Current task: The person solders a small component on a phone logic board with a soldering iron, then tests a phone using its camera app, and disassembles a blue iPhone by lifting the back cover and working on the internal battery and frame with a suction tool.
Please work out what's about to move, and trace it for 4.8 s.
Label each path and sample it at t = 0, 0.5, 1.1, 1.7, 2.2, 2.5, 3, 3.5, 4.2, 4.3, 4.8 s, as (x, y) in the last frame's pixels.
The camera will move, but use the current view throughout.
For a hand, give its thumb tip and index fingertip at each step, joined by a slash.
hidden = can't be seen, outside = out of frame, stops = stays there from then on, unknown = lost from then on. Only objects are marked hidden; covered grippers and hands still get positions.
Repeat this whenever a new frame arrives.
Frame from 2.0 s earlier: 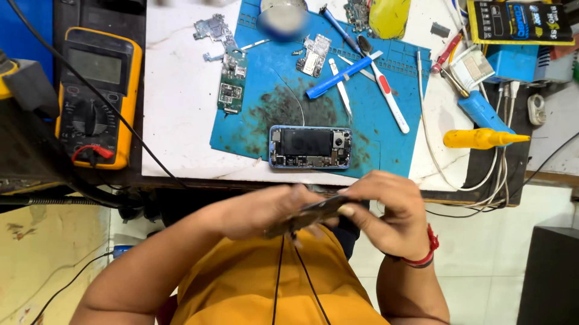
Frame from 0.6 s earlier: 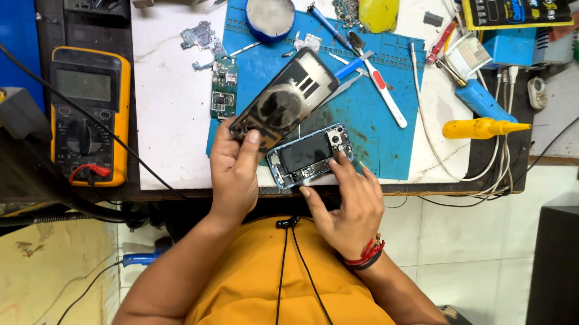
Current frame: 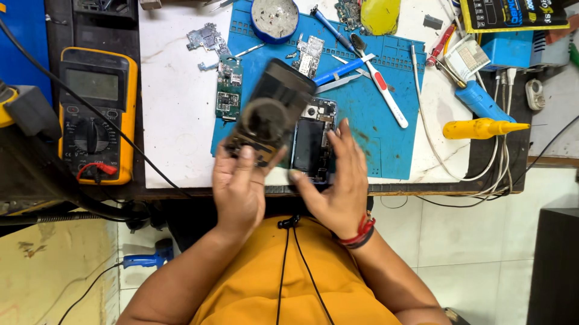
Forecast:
light blue iPhone back cover: (270, 114) (224, 85) (317, 94) (319, 107) (316, 109) (317, 111) (314, 110) (313, 108) stops
opened iPhone body with battery: (313, 142) (330, 138) (313, 131) (301, 134) (293, 137) (292, 136) (289, 136) (284, 137) (296, 130) stops
left hand: (247, 147)/(248, 131) (206, 129)/(203, 116) (280, 102)/(279, 94) (283, 111)/(288, 101) (282, 112)/(286, 103) (281, 113)/(287, 104) (281, 112)/(287, 103) (279, 113)/(284, 100) (278, 110)/(285, 99) stops
right hand: (295, 173)/(331, 131) (324, 173)/(350, 128) (344, 133)/(348, 120) (307, 140)/(300, 120) (303, 142)/(295, 121) (303, 143)/(296, 122) (299, 144)/(293, 121) (295, 144)/(295, 135) (305, 153)/(293, 135) stops

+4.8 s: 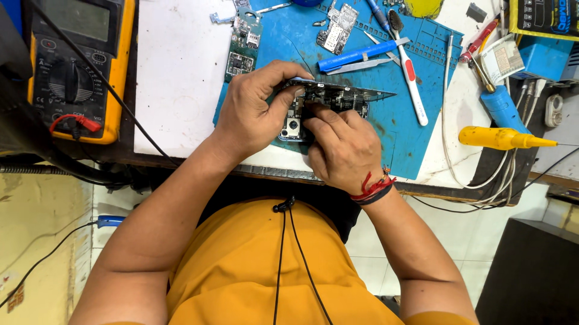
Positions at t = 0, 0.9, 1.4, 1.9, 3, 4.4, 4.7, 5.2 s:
light blue iPhone back cover: (339, 89) (340, 79) (337, 82) (336, 83) (337, 88) (338, 71) stops
opened iPhone body with battery: (318, 114) (317, 108) (314, 109) (313, 108) (321, 110) (316, 99) (317, 98) (312, 101)
left hand: (297, 86)/(307, 76) (297, 78)/(304, 69) (297, 79)/(305, 69) (298, 79)/(305, 69) (295, 86)/(309, 70) (301, 76)/(301, 66) (299, 78)/(301, 66) (296, 78)/(299, 61)
right hand: (317, 142)/(307, 119) (325, 133)/(315, 118) (324, 131)/(315, 115) (318, 131)/(310, 114) (283, 136)/(296, 129) (311, 126)/(306, 108) (292, 139)/(301, 113) (313, 131)/(307, 114)

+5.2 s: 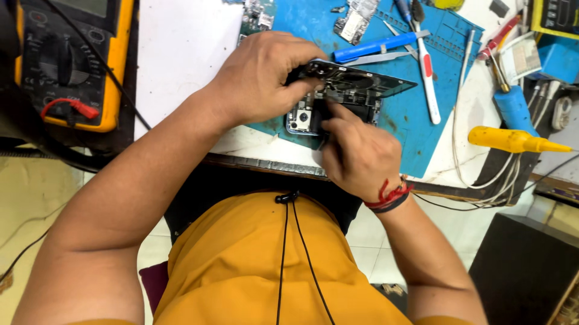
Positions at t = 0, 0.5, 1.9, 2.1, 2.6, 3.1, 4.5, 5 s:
light blue iPhone back cover: (358, 79) (337, 91) (340, 114) stops
opened iPhone body with battery: (333, 110) (342, 119) hidden hidden hidden hidden hidden hidden
yellow squeeze bottle with needle tip: (513, 140) (513, 140) (518, 134) (534, 58) outside stops
left hand: (316, 83)/(321, 66) (331, 107)/(325, 86) (326, 144)/(338, 82) (326, 141)/(337, 79) (323, 142)/(334, 76) (326, 130)/(334, 66) (319, 126)/(322, 103) (321, 125)/(330, 107)
right hand: (330, 139)/(327, 122) (332, 158)/(333, 150) (497, 123)/(523, 123) (508, 53)/(549, 45) (498, 20)/outside (380, 220)/(383, 216) (357, 267)/(360, 281) (353, 270)/(357, 286)

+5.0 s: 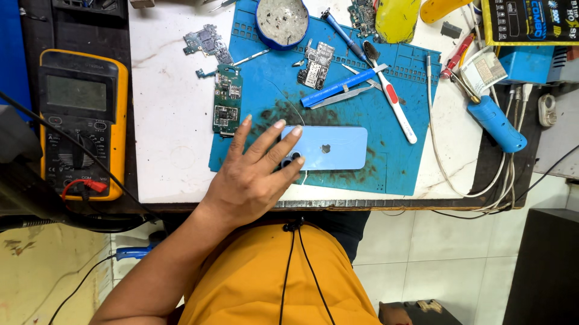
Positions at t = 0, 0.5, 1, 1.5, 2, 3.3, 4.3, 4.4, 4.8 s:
yellow glue tube with black nozzle: hidden hidden hidden (386, 239) (297, 207) (312, 227) (310, 210) (302, 192) (312, 209)
left hand: (297, 176)/(302, 159) (296, 177)/(291, 121) (297, 185)/(291, 131) (324, 266)/(324, 235) (283, 216)/(301, 174) (308, 242)/(338, 205) (317, 220)/(338, 199) (317, 209)/(336, 190) (324, 230)/(332, 176)
right hand: (371, 295)/(378, 312) (373, 298)/(381, 315) (374, 300)/(388, 314) (391, 253)/(410, 247) (298, 235)/(304, 221) (314, 223)/(302, 213) (325, 213)/(305, 209) (322, 209)/(305, 211) (332, 198)/(321, 218)

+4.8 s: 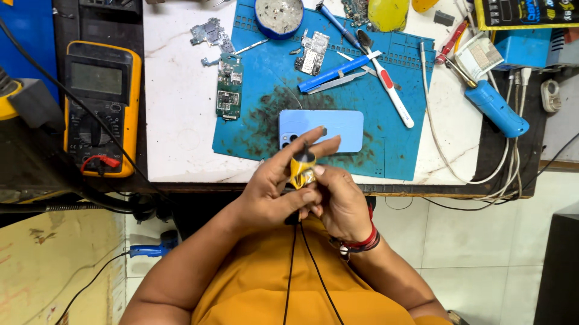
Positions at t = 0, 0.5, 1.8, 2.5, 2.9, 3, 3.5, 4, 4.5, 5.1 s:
light blue iPhone back cover: (322, 128) (322, 128) (322, 128) (322, 128) (322, 128) (323, 132) (315, 134) (317, 134) (321, 117) (320, 131)
yellow glue tube with black nozzle: (302, 171) (300, 170) (350, 169) (367, 163) (386, 146) (384, 145) (378, 146) (387, 141) (411, 142) (413, 134)
left hand: (311, 184)/(318, 134) (314, 172)/(325, 160) (313, 175)/(301, 154) (237, 103)/(234, 81) (303, 158)/(295, 100) (308, 161)/(304, 100) (302, 167)/(296, 103) (308, 157)/(300, 106) (314, 126)/(295, 103) (287, 140)/(298, 129)
right hand: (324, 166)/(314, 185) (310, 184)/(299, 168) (345, 173)/(349, 161) (364, 168)/(366, 157) (391, 150)/(384, 140) (389, 149)/(381, 141) (383, 149)/(374, 145) (395, 144)/(383, 138) (413, 149)/(409, 140) (405, 136)/(409, 127)

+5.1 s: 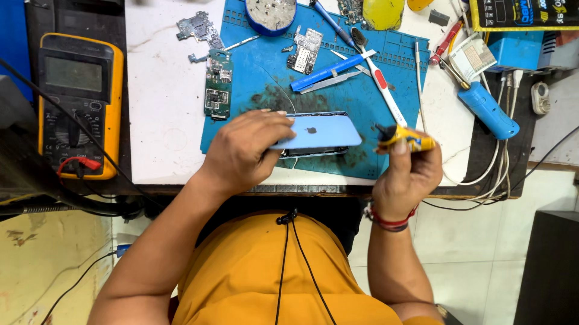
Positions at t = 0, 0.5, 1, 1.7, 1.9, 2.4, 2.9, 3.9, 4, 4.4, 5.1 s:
light blue iPhone back cover: (312, 132) (305, 135) (304, 134) (305, 134) (306, 133) (309, 133) (313, 128) (315, 121) (314, 122) (314, 126) (283, 136)
yellow glue tube with black nozzle: (406, 139) (329, 107) (321, 109) (331, 109) (338, 108) (364, 104) (370, 111) (368, 146) (369, 150) (380, 157) (276, 115)
left hand: (277, 143)/(288, 133) (278, 160)/(287, 141) (277, 156)/(287, 140) (277, 158)/(285, 140) (277, 157)/(285, 141) (278, 156)/(286, 141) (271, 137)/(287, 128) (275, 134)/(290, 121) (275, 133)/(289, 121) (277, 140)/(291, 126) (289, 165)/(249, 89)
right hand: (398, 141)/(402, 132) (327, 111)/(333, 102) (318, 112)/(324, 103) (329, 111)/(337, 106) (338, 110)/(347, 107) (362, 106)/(374, 104) (366, 113)/(380, 113) (365, 145)/(378, 152) (364, 148)/(378, 155) (373, 154)/(383, 156) (274, 119)/(282, 111)

